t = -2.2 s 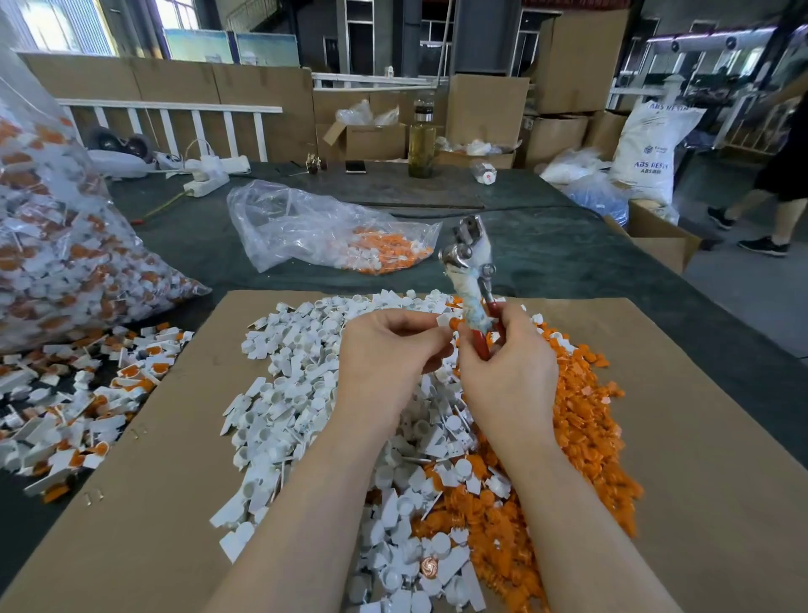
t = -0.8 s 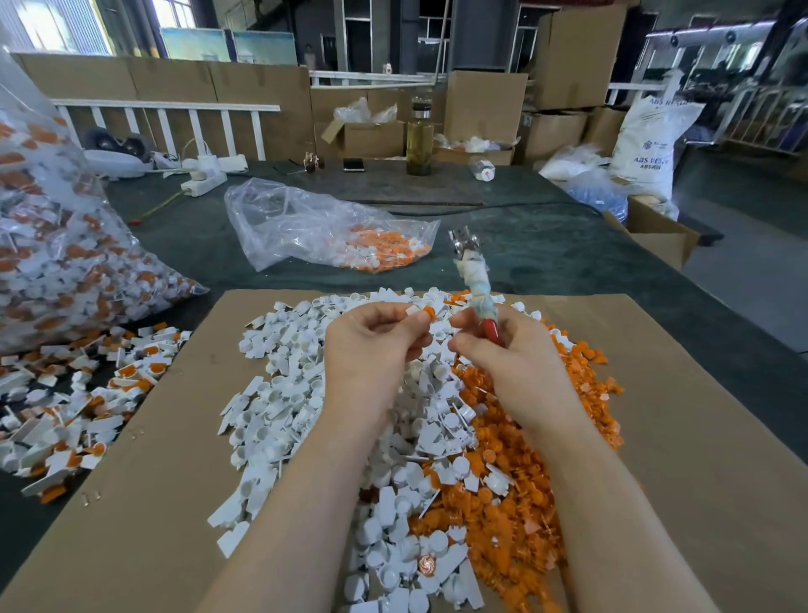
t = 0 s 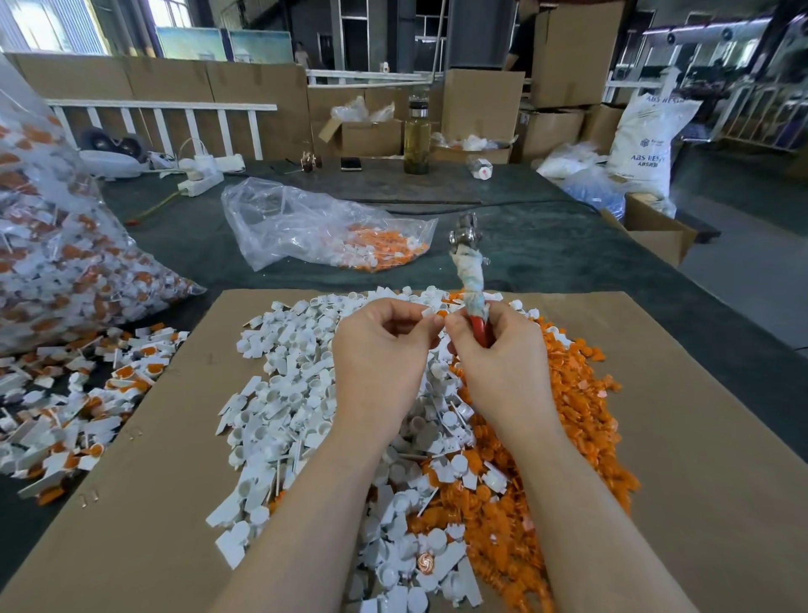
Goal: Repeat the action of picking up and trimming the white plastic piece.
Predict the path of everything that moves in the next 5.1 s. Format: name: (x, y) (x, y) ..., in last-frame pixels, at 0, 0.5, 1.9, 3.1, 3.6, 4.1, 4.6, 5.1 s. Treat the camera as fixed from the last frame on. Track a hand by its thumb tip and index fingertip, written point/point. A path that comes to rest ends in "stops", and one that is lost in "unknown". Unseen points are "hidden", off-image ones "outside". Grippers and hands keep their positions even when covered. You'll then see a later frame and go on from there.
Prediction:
metal pliers with taped red handles: (471, 278) (446, 321) (472, 280) (416, 330) (449, 308) (482, 331) (474, 343) (466, 337)
small white plastic piece: (429, 313) (383, 298) (431, 314) (367, 293) (233, 313) hidden hidden hidden
small orange plastic piece: (442, 315) (398, 299) (440, 317) (379, 291) hidden hidden hidden hidden
left hand: (440, 313)/(430, 314) (393, 304)/(389, 304) (434, 312)/(437, 311) (375, 299)/(374, 297) (239, 309)/(237, 306) (200, 341)/(184, 322) (318, 351)/(311, 345) (324, 345)/(322, 341)
right hand: (449, 310)/(453, 335) (432, 366)/(447, 365) (448, 312)/(470, 346) (427, 373)/(425, 382) (453, 343)/(465, 359) (495, 358)/(501, 365) (485, 363)/(497, 353) (485, 368)/(496, 363)

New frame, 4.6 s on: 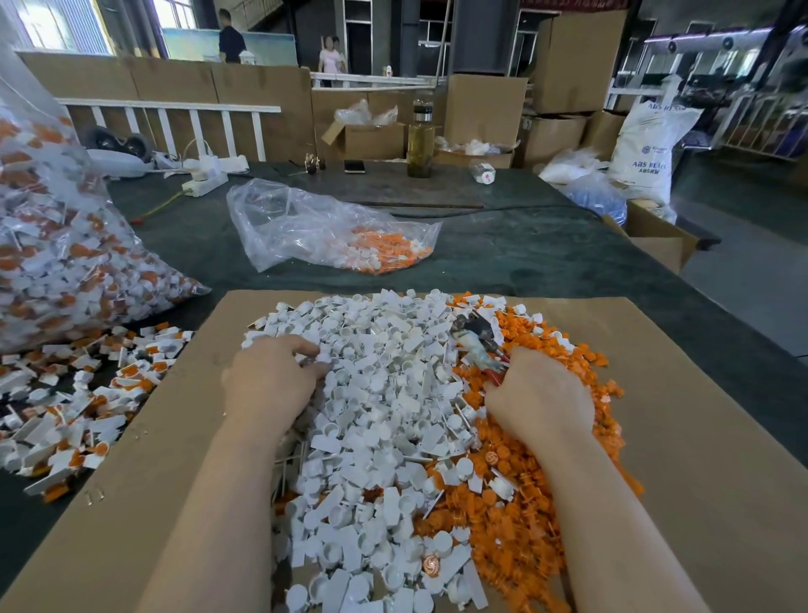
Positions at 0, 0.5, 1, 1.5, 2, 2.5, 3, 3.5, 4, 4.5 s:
metal pliers with taped red handles: (478, 346) (471, 341) (481, 311) (500, 277) (494, 279) (487, 279) (487, 280) (484, 280) (486, 287) (444, 332)
small white plastic piece: hidden (323, 350) (398, 312) (432, 322) (436, 316) (442, 313) (448, 314) (443, 315) (411, 302) (389, 295)
small orange plastic piece: hidden hidden hidden hidden (457, 316) (456, 313) (458, 313) (453, 314) (425, 305) (403, 295)
left hand: (323, 353)/(316, 347) (330, 347)/(328, 343) (408, 315)/(385, 315) (446, 330)/(439, 314) (452, 326)/(438, 321) (455, 328)/(447, 324) (459, 323)/(460, 317) (454, 316)/(448, 315) (422, 309)/(415, 310) (398, 299)/(396, 298)
right hand: (489, 367)/(501, 357) (489, 372)/(500, 367) (480, 341)/(487, 357) (468, 312)/(468, 318) (463, 310)/(468, 309) (460, 314)/(472, 317) (462, 314)/(470, 316) (458, 315)/(460, 330) (459, 333)/(456, 329) (433, 381)/(438, 375)

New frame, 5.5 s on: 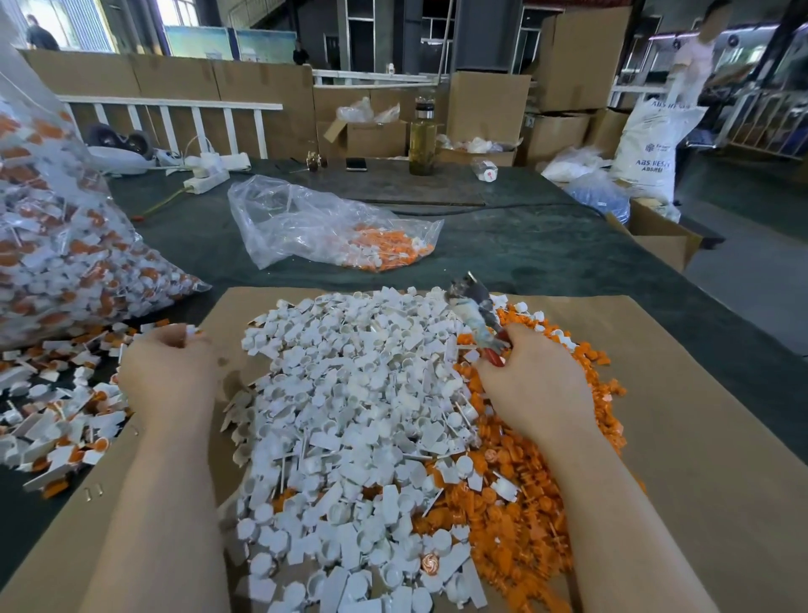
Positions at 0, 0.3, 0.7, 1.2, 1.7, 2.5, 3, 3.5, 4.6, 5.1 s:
metal pliers with taped red handles: (480, 320) (494, 332) (484, 346) (479, 346) (487, 311) (485, 281) (487, 280) (473, 286) stops
small white plastic piece: hidden hidden hidden hidden (391, 330) (433, 328) (429, 319) (437, 326) (432, 319) (421, 317)
left hand: (190, 330)/(179, 325) (229, 348)/(185, 341) (318, 357)/(307, 349) (324, 343)/(330, 339) (385, 326)/(396, 319) (452, 335)/(450, 324) (434, 328)/(433, 317) (444, 327)/(448, 316) (439, 332)/(440, 318) (431, 324)/(425, 316)
right hand: (484, 348)/(496, 359) (506, 361)/(522, 372) (500, 374)/(516, 375) (499, 375)/(508, 372) (485, 341)/(494, 354) (451, 321)/(453, 310) (461, 320)/(465, 317) (454, 334)/(464, 326) (450, 319)/(462, 309) (452, 320)/(457, 314)

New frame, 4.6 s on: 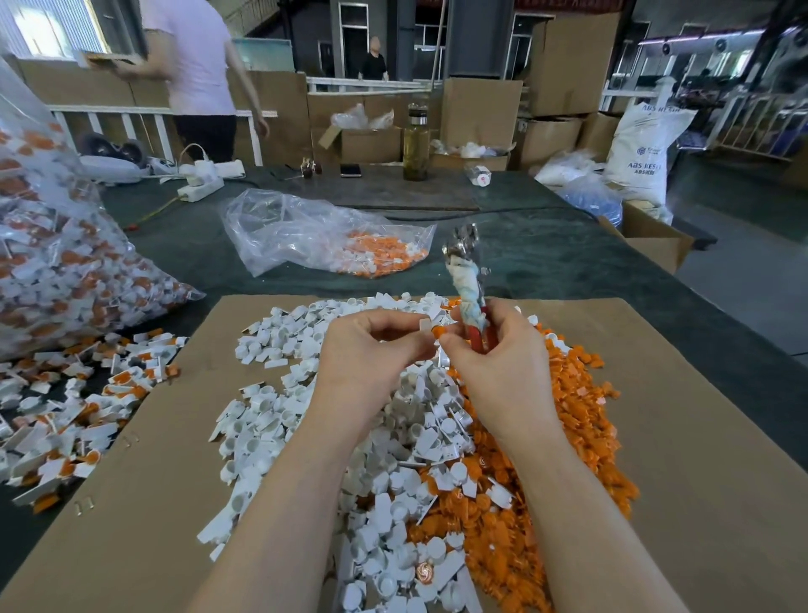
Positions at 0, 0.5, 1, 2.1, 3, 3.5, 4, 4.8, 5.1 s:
metal pliers with taped red handles: (467, 287) (467, 288) (447, 322) (430, 342) (503, 334) (499, 345) (498, 324) (472, 297) (474, 296)
small white plastic piece: (425, 325) (414, 323) (398, 313) (380, 307) hidden hidden hidden hidden hidden
small orange plastic piece: (439, 331) (427, 329) (412, 317) (392, 308) hidden hidden hidden hidden hidden
left hand: (433, 338)/(433, 323) (424, 330)/(418, 322) (408, 322)/(402, 315) (389, 314)/(387, 310) (220, 345)/(183, 343) (337, 365)/(337, 349) (336, 338)/(341, 334) (409, 345)/(407, 321) (404, 338)/(419, 318)
right hand: (443, 324)/(455, 314) (445, 326)/(450, 319) (433, 373)/(432, 360) (439, 388)/(427, 390) (515, 363)/(530, 370) (513, 365)/(530, 373) (500, 345)/(519, 346) (454, 333)/(461, 337) (453, 331)/(460, 337)

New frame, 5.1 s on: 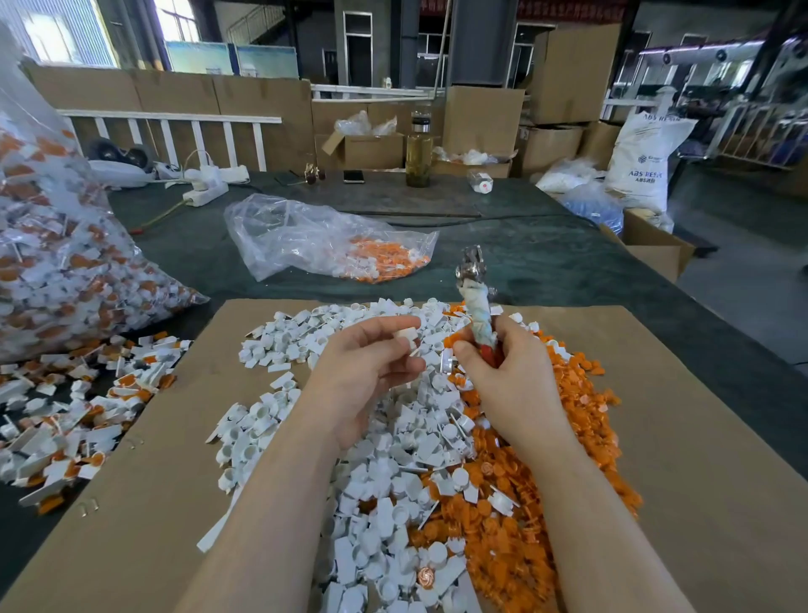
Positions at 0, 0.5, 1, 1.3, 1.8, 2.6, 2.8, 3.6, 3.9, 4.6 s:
metal pliers with taped red handles: (476, 303) (475, 302) (481, 298) (484, 297) (479, 301) (470, 300) (462, 303) (444, 346) (439, 343) (474, 300)
small white plastic piece: (407, 336) (402, 334) (418, 330) (417, 324) (432, 331) (437, 329) (434, 330) (391, 313) (389, 312) (436, 334)
small orange plastic piece: (452, 340) (451, 338) (450, 330) (453, 327) (450, 330) (451, 329) (446, 332) (405, 314) (402, 312) (445, 334)
left hand: (407, 344)/(422, 324) (411, 340)/(419, 318) (428, 328)/(435, 317) (429, 329)/(423, 320) (442, 339)/(434, 333) (447, 333)/(441, 331) (446, 331)/(440, 335) (399, 317)/(397, 317) (396, 316)/(396, 316) (442, 328)/(441, 335)
right hand: (455, 337)/(462, 343) (454, 337)/(461, 341) (452, 329)/(459, 333) (455, 326)/(465, 338) (451, 330)/(467, 343) (447, 333)/(460, 341) (446, 339)/(452, 343) (438, 396)/(436, 378) (433, 392)/(436, 385) (446, 327)/(466, 354)

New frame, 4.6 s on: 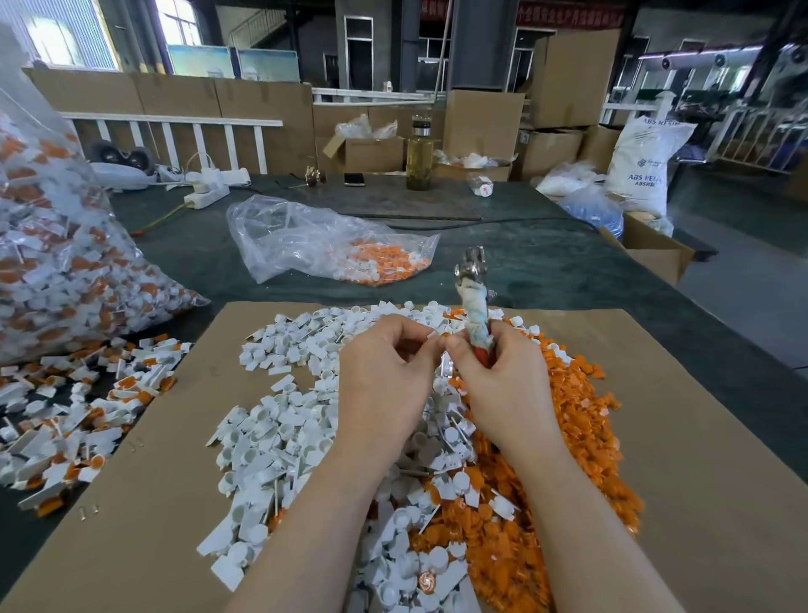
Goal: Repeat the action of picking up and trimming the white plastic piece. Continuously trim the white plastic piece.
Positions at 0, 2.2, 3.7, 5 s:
metal pliers with taped red handles: (475, 303) (517, 352) (486, 309) (482, 306)
small white plastic piece: hidden hidden (439, 357) (428, 340)
left hand: (443, 332)/(442, 339) (265, 363)/(238, 359) (438, 343)/(434, 354) (438, 340)/(431, 343)
right hand: (447, 331)/(467, 358) (525, 379)/(543, 386) (457, 339)/(463, 346) (451, 339)/(457, 338)

